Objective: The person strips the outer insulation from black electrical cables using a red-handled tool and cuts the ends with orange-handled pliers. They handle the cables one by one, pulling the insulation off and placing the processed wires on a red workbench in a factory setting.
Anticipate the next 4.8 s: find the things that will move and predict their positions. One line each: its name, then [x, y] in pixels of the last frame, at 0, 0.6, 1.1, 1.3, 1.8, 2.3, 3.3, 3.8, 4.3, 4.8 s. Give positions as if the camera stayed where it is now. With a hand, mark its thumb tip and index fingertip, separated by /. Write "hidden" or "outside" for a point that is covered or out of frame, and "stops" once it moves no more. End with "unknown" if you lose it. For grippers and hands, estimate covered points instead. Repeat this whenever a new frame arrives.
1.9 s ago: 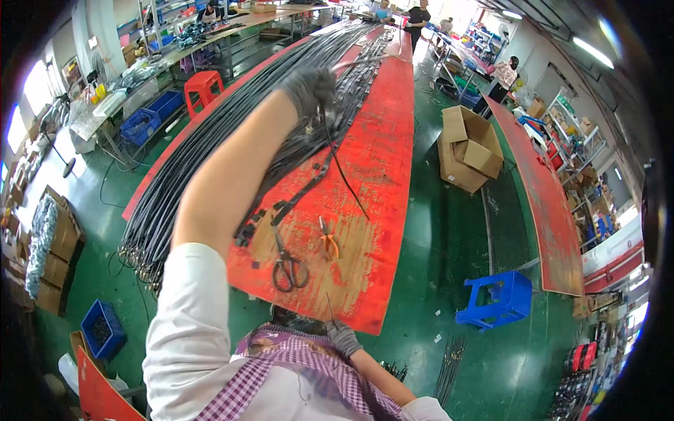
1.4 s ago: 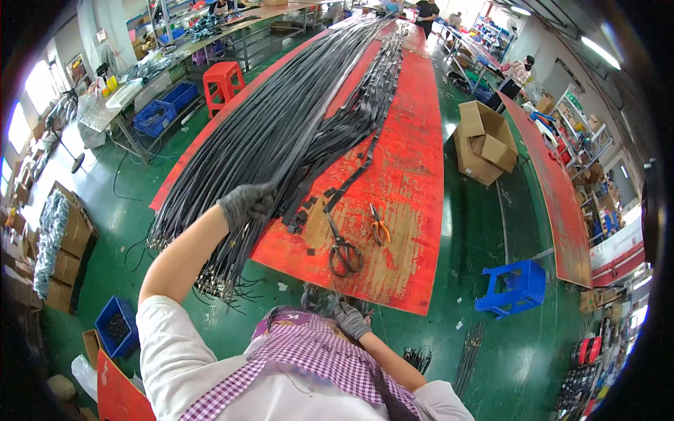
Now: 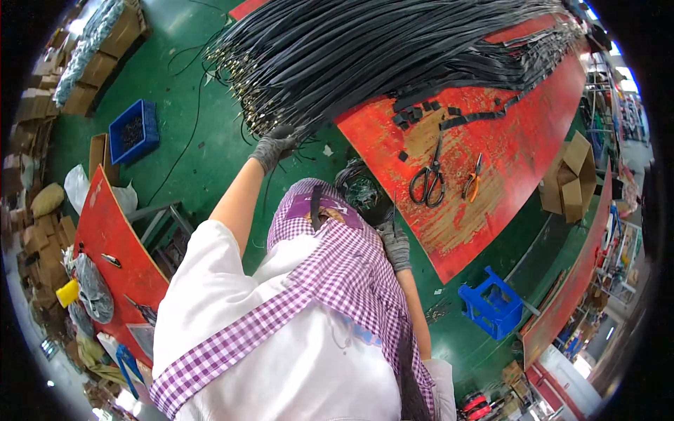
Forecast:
long flat black sleeve: hidden hidden hidden hidden hidden hidden hidden hidden [522, 87] [574, 102]
left hand: [294, 139]/[294, 130] [262, 157]/[260, 153] [296, 135]/[289, 132] [292, 133]/[289, 128] [297, 139]/[290, 133] [282, 146]/[276, 140] [403, 142]/[401, 137] [394, 149]/[395, 142] [396, 156]/[397, 149] [387, 148]/[388, 140]
right hand: [385, 233]/[383, 226] [386, 234]/[387, 224] [386, 234]/[388, 222] [385, 236]/[387, 224] [388, 238]/[391, 228] [390, 240]/[394, 229] [420, 191]/[421, 191] [487, 99]/[488, 106] [517, 86]/[512, 86] [561, 129]/[556, 132]

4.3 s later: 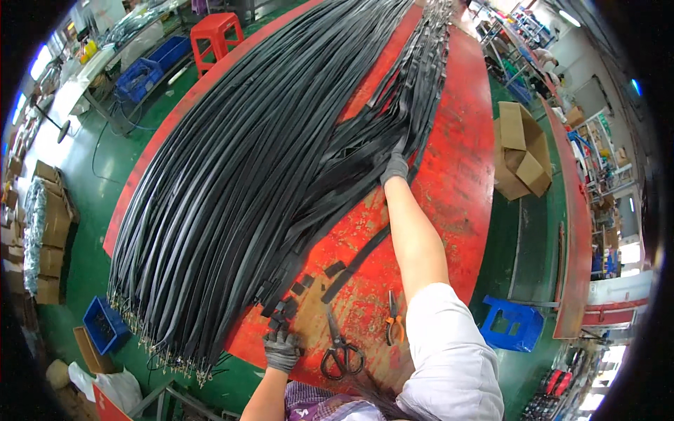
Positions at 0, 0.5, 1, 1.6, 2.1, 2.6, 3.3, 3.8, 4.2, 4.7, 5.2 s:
long flat black sleeve: [406, 132] [491, 130] [461, 209] [468, 305] stops
black cable with ring terminal: hidden hidden hidden outside outside outside outside [454, 404] [396, 407] [368, 387] [370, 388]
thin black wire from coil: hidden hidden hidden hidden hidden hidden [402, 394] [406, 401] [410, 408] [378, 374] [380, 376]
left hand: [296, 343]/[293, 338] [285, 338]/[282, 330] [287, 333]/[285, 328] [332, 418]/[339, 410] outside [395, 420]/[393, 415] [395, 410]/[391, 409] [459, 388]/[462, 381] [412, 418]/[410, 414] [388, 392]/[385, 388] [388, 395]/[385, 391]
right hand: [397, 144]/[392, 146] [470, 196]/[466, 203] [414, 318]/[424, 308] outside outside outside [383, 412]/[383, 411] [452, 415]/[447, 415] [412, 403]/[411, 403] [440, 396]/[442, 399] [441, 394]/[443, 396]

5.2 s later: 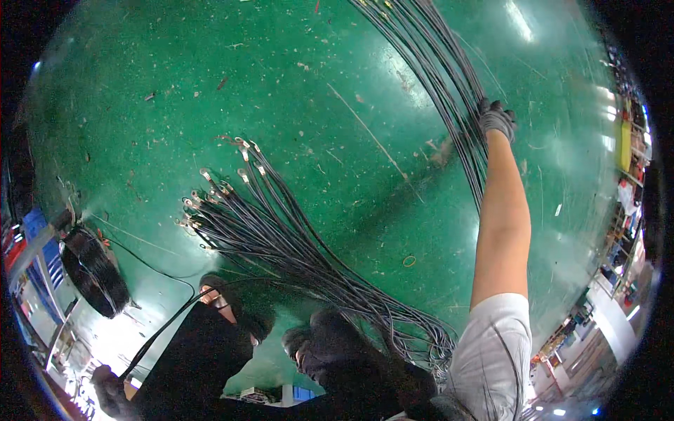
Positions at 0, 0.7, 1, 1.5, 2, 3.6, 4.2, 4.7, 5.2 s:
black cable with ring terminal: [190, 303] [176, 313] [170, 316] [195, 323] hidden hidden hidden hidden hidden
thin gray cable with brass fitting: [442, 116] [442, 116] [339, 163] [350, 268] hidden hidden hidden hidden hidden
thin black wire from coil: [158, 270] [152, 284] [141, 288] [96, 338] hidden hidden hidden hidden hidden
left hand: [104, 373]/[99, 362] [116, 408]/[113, 393] outside/[114, 409] [153, 401]/[150, 370] unknown
right hand: [484, 98]/[498, 102] [463, 116]/[475, 111] [341, 171]/[345, 166] [276, 293]/[278, 278] unknown

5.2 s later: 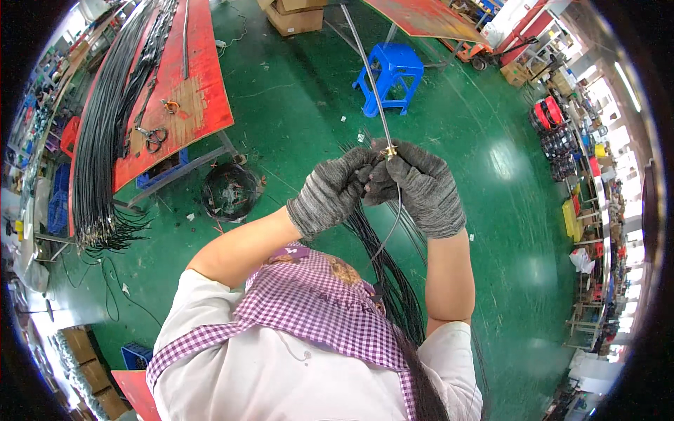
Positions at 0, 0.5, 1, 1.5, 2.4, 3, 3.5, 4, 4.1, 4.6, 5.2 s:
black cable with ring terminal: [356, 208] [356, 214] [352, 220] [359, 211] [339, 229] [245, 115] [149, 129] [159, 120] [161, 120] [189, 116] [208, 116]
thin gray cable with brass fitting: [392, 156] [385, 159] [379, 162] [372, 176] [371, 146] [246, 77] [155, 53] [166, 55] [169, 56] [197, 46] [210, 41]
thin black wire from coil: hidden hidden hidden hidden hidden [220, 187] [141, 143] [152, 140] [154, 140] [168, 137] [196, 131]
left hand: [367, 181]/[373, 154] [362, 185]/[368, 167] [356, 183]/[365, 168] [373, 196]/[381, 174] [362, 177]/[370, 188] [241, 126]/[244, 96] [155, 70]/[160, 63] [166, 71]/[171, 71] [168, 75]/[173, 78] [193, 64]/[209, 65] [212, 59]/[220, 57]
right hand: [390, 164]/[376, 148] [384, 169]/[372, 151] [376, 172]/[369, 153] [377, 185]/[375, 171] [367, 153]/[356, 150] [236, 83]/[240, 86] [150, 54]/[156, 60] [156, 61]/[163, 64] [164, 62]/[170, 63] [188, 50]/[192, 57] [206, 46]/[203, 50]

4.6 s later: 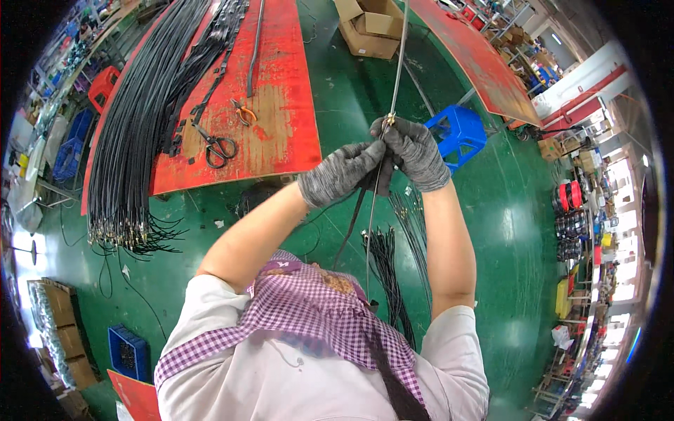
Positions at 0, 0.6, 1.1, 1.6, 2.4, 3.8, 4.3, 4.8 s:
black cable with ring terminal: [354, 219] [373, 224] [362, 209] [263, 196] [197, 146] [280, 138] [273, 143] [267, 142]
thin gray cable with brass fitting: [390, 124] [399, 120] [369, 111] [252, 148] [199, 138] [279, 128] [272, 133] [267, 131]
pull wire with green loop: hidden hidden hidden [233, 106] [247, 124] [272, 128] [262, 131] [274, 141]
thin black wire from coil: [316, 232] [355, 238] [343, 224] hidden hidden hidden hidden hidden
left hand: [378, 149]/[391, 156] [393, 146]/[398, 144] [366, 129]/[370, 127] [250, 154]/[257, 157] [195, 145]/[200, 148] [277, 132]/[283, 138] [272, 140]/[279, 143] [268, 137]/[273, 142]
right hand: [386, 131]/[376, 134] [399, 131]/[388, 128] [370, 117]/[361, 118] [260, 134]/[259, 141] [257, 123]/[263, 128] [280, 162]/[274, 160] [271, 173]/[265, 167] [284, 164]/[289, 152]

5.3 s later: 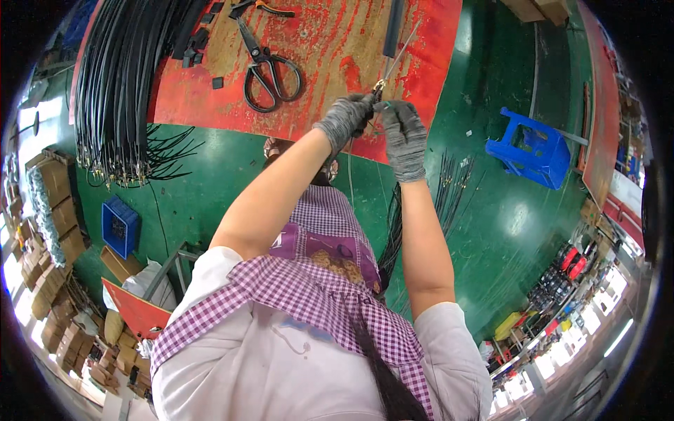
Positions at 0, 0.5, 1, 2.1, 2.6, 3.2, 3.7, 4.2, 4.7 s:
long flat black sleeve: [394, 27] [394, 27] [394, 27] [394, 27] [394, 27] [394, 27] [394, 27] [394, 27] [399, 12]
black cable with ring terminal: [371, 103] [361, 101] [324, 113] [304, 148] [354, 137] [378, 201] [396, 215] [395, 222] [357, 230]
thin gray cable with brass fitting: [379, 88] [368, 85] [332, 96] [314, 136] [370, 131] [396, 199] [412, 217] [403, 214] [365, 213]
pull wire with green loop: [381, 108] [369, 102] [359, 98] [303, 103] [338, 121] [395, 177] [427, 199] [426, 194] [390, 154]
left hand: [372, 93]/[374, 106] [364, 92]/[367, 108] [327, 104]/[332, 118] [301, 158]/[304, 166] [353, 143]/[353, 146] [378, 206]/[380, 190] [386, 220]/[396, 209] [337, 233]/[358, 217] [414, 24]/[413, 34]
right hand: [386, 114]/[387, 109] [392, 104]/[382, 105] [404, 83]/[394, 90] [324, 127]/[322, 111] [363, 146]/[362, 132] [387, 208]/[382, 188] [394, 227]/[395, 204] [394, 226]/[384, 211] [371, 226]/[354, 232]

